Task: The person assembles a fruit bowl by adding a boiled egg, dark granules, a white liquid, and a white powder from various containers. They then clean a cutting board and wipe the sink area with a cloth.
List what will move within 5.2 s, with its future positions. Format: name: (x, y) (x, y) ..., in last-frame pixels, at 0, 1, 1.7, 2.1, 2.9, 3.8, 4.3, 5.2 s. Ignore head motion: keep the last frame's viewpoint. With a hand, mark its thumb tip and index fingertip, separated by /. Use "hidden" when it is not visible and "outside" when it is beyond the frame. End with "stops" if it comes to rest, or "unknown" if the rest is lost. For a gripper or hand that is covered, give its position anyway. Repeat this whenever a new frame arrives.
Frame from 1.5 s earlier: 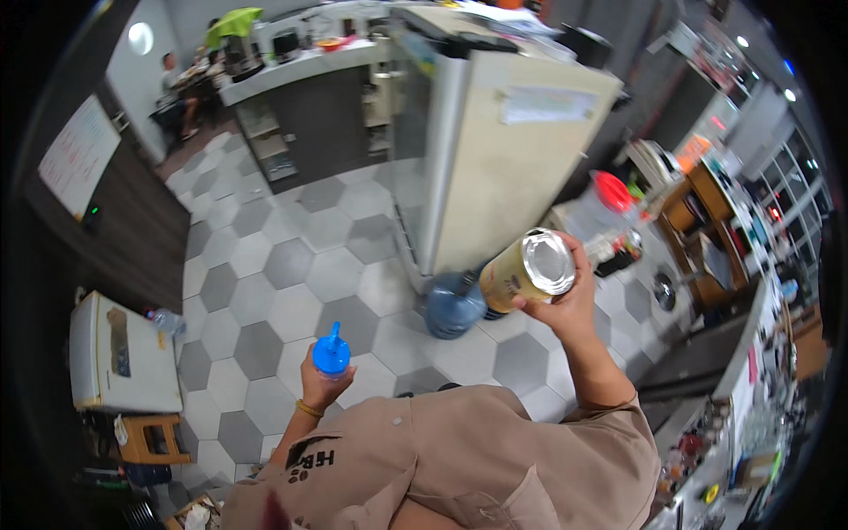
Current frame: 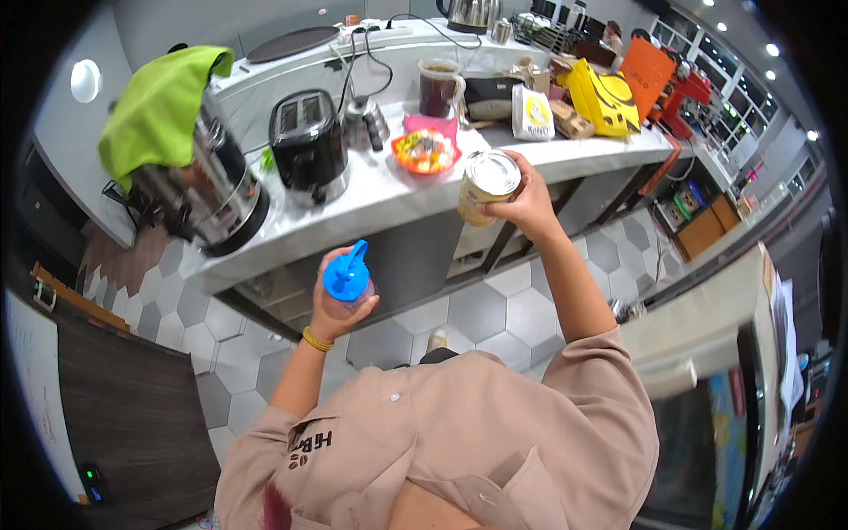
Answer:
gold milk can with silver top: (486, 185) (457, 125) (452, 124) (465, 126) (451, 128) (456, 119) (444, 125) (443, 97)
red syrup squeeze bottle with blue cap: (347, 285) (371, 179) (370, 176) (369, 174) (368, 176) (365, 180) (418, 159) (513, 166)
left hand: (373, 299)/(346, 253) (392, 190)/(376, 157) (391, 186)/(376, 157) (390, 184)/(376, 152) (388, 186)/(374, 154) (389, 189)/(374, 167) (434, 177)/(425, 146) (526, 192)/(516, 158)
right hand: (480, 208)/(492, 155) (468, 142)/(448, 116) (462, 138)/(444, 115) (474, 142)/(456, 117) (465, 145)/(442, 118) (451, 126)/(461, 104) (438, 134)/(450, 109) (540, 143)/(523, 150)

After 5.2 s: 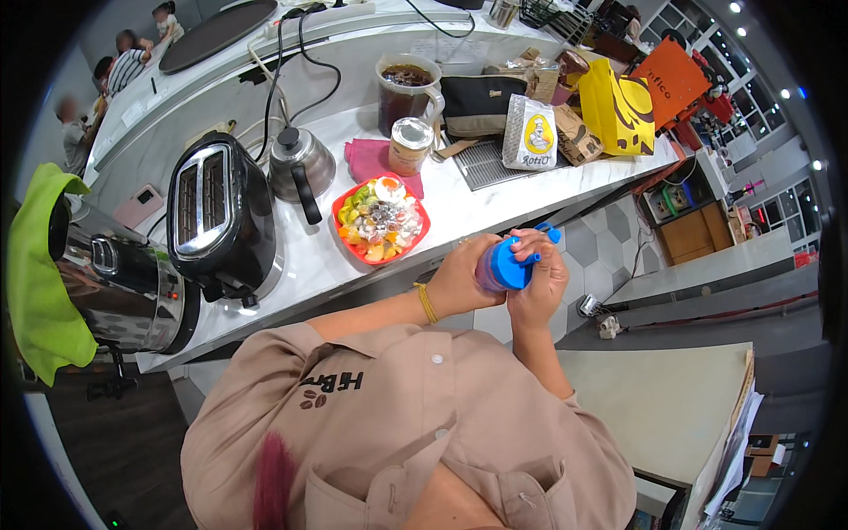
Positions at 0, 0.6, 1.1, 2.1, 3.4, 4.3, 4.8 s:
red syrup squeeze bottle with blue cap: (498, 268) (510, 193) (410, 131) (421, 109) (451, 171) (505, 352) (548, 411)
left hand: (509, 296)/(504, 245) (469, 276)/(465, 199) (349, 248)/(337, 243) (353, 214)/(342, 209) (383, 191)/(346, 139) (503, 375)/(526, 335) (534, 426)/(561, 398)
right hand: (545, 253)/(516, 250) (522, 180)/(505, 174) (371, 167)/(402, 122) (379, 135)/(411, 99) (481, 146)/(445, 143) (559, 368)/(548, 304) (623, 503)/(634, 497)

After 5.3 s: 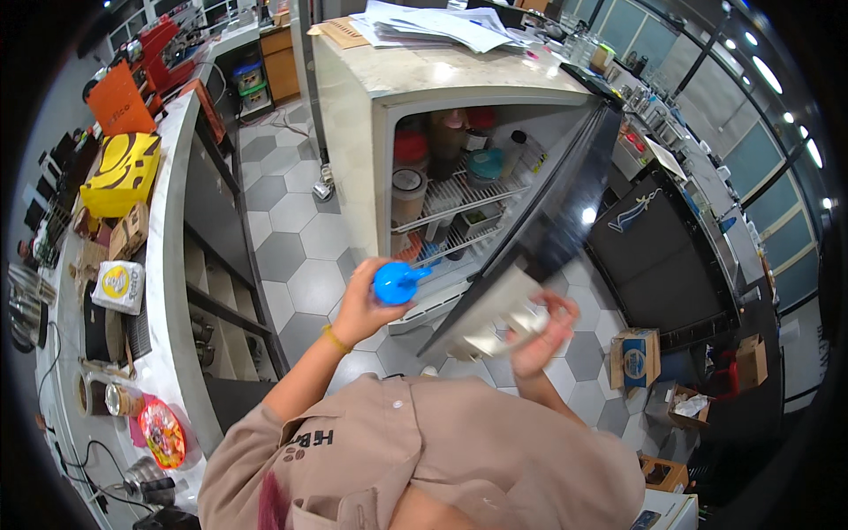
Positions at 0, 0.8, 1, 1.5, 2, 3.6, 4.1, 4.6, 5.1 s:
gold milk can with silver top: (125, 400) (125, 400) (125, 400) (125, 400) (125, 400) (139, 421) (153, 389) (368, 353) (364, 318)
red syrup squeeze bottle with blue cap: (392, 288) (454, 157) stops
glass fridge door: (530, 238) (586, 259) (566, 262) (431, 311) (279, 456) (279, 456) (279, 456) (469, 224) (525, 220)
left hand: (410, 304)/(395, 265) (471, 176)/(435, 147) (472, 244)/(460, 230) (274, 408)/(269, 405) (216, 486)/(204, 491) (219, 496)/(212, 500) (170, 469)/(160, 466) (399, 246)/(386, 220) (473, 350)/(479, 293)
right hand: (563, 331)/(553, 296) (646, 388)/(657, 365) (657, 393)/(652, 355) (506, 272)/(498, 253) (162, 403)/(148, 389) (155, 434)/(125, 421) (172, 414)/(142, 364) (365, 376)/(373, 324) (358, 357)/(371, 311)

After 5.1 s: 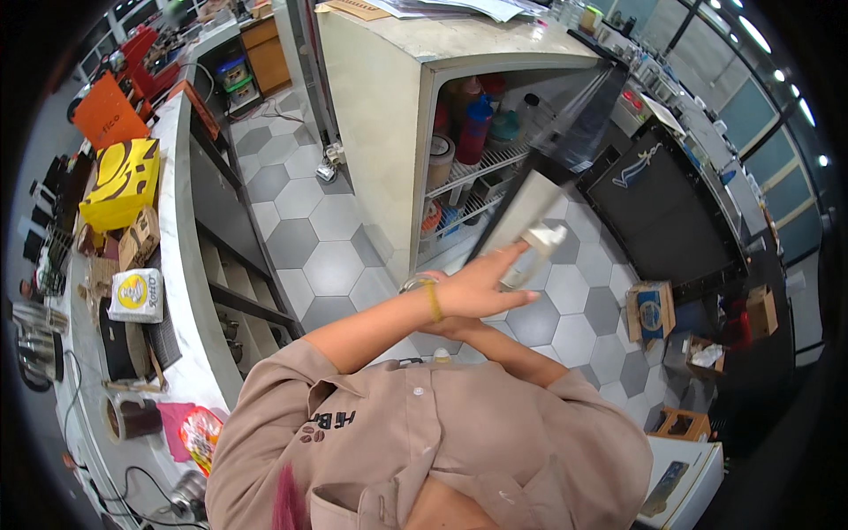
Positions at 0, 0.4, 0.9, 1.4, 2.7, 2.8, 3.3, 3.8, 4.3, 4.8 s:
gold milk can with silver top: (417, 284) (474, 198) (473, 146) (467, 143) (468, 139) (469, 140) (452, 162) hidden hidden hidden
red bowl of fruit: (203, 440) (203, 440) (203, 440) (203, 440) (203, 440) (203, 440) (203, 440) (203, 440) (234, 464) (189, 483)
glass fridge door: (550, 179) (584, 197) (588, 225) (588, 225) (588, 225) (588, 225) (588, 225) (548, 202) (512, 147) (512, 147)
left hand: (533, 300)/(526, 247) (574, 315)/(583, 292) (427, 237)/(438, 227) (408, 253)/(417, 243) (392, 274)/(402, 265) (392, 275)/(401, 267) (354, 304)/(361, 292) (283, 410)/(280, 404) (254, 501)/(245, 491) outside/(214, 513)
right hand: (409, 326)/(417, 278) (453, 212)/(488, 191) (457, 167)/(480, 145) (455, 170)/(472, 147) (449, 167)/(471, 140) (450, 166)/(476, 139) (481, 345)/(483, 339) (466, 312)/(467, 314) (229, 421)/(221, 420) (166, 434)/(175, 439)

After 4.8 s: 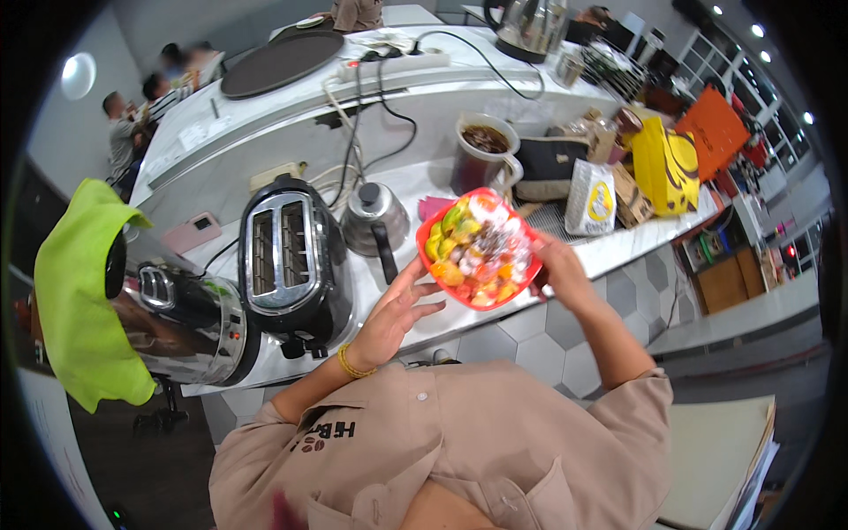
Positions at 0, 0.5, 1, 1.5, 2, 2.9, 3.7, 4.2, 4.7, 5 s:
red bowl of fruit: (480, 248) (300, 61) (276, 63) (254, 57) (254, 57) hidden hidden hidden hidden hidden
left hand: (406, 290)/(423, 251) (268, 380)/(258, 287) (281, 415)/(248, 351) (268, 370)/(305, 338) (558, 513)/(579, 497) unknown
right hand: (532, 239)/(512, 236) (350, 44)/(337, 60) (303, 57)/(295, 59) (399, 38)/(339, 50) (580, 461)/(560, 469) outside outside outside outside unknown

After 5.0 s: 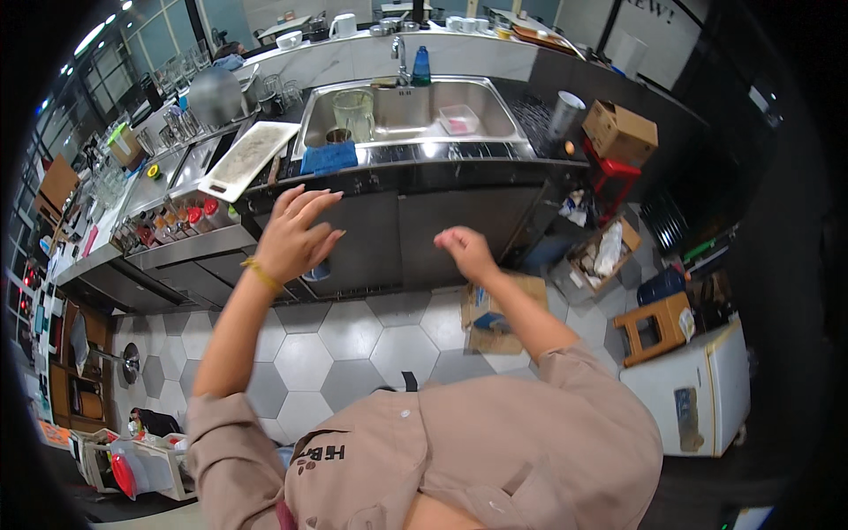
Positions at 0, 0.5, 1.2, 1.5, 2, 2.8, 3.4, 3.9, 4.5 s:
left hand: (333, 240)/(324, 234) (388, 132)/(391, 134) (333, 145)/(340, 147) (319, 174)/(326, 175) (287, 206)/(294, 207) (396, 117)/(405, 118) (394, 127)/(399, 129) (388, 166)/(382, 169) (230, 188)/(222, 194)
right hand: (442, 239)/(437, 243) (400, 91)/(402, 83) (388, 118)/(383, 119) (382, 122)/(383, 123) (390, 115)/(393, 115) (397, 111)/(399, 115) (391, 108)/(390, 110) (418, 149)/(418, 148) (322, 177)/(325, 160)

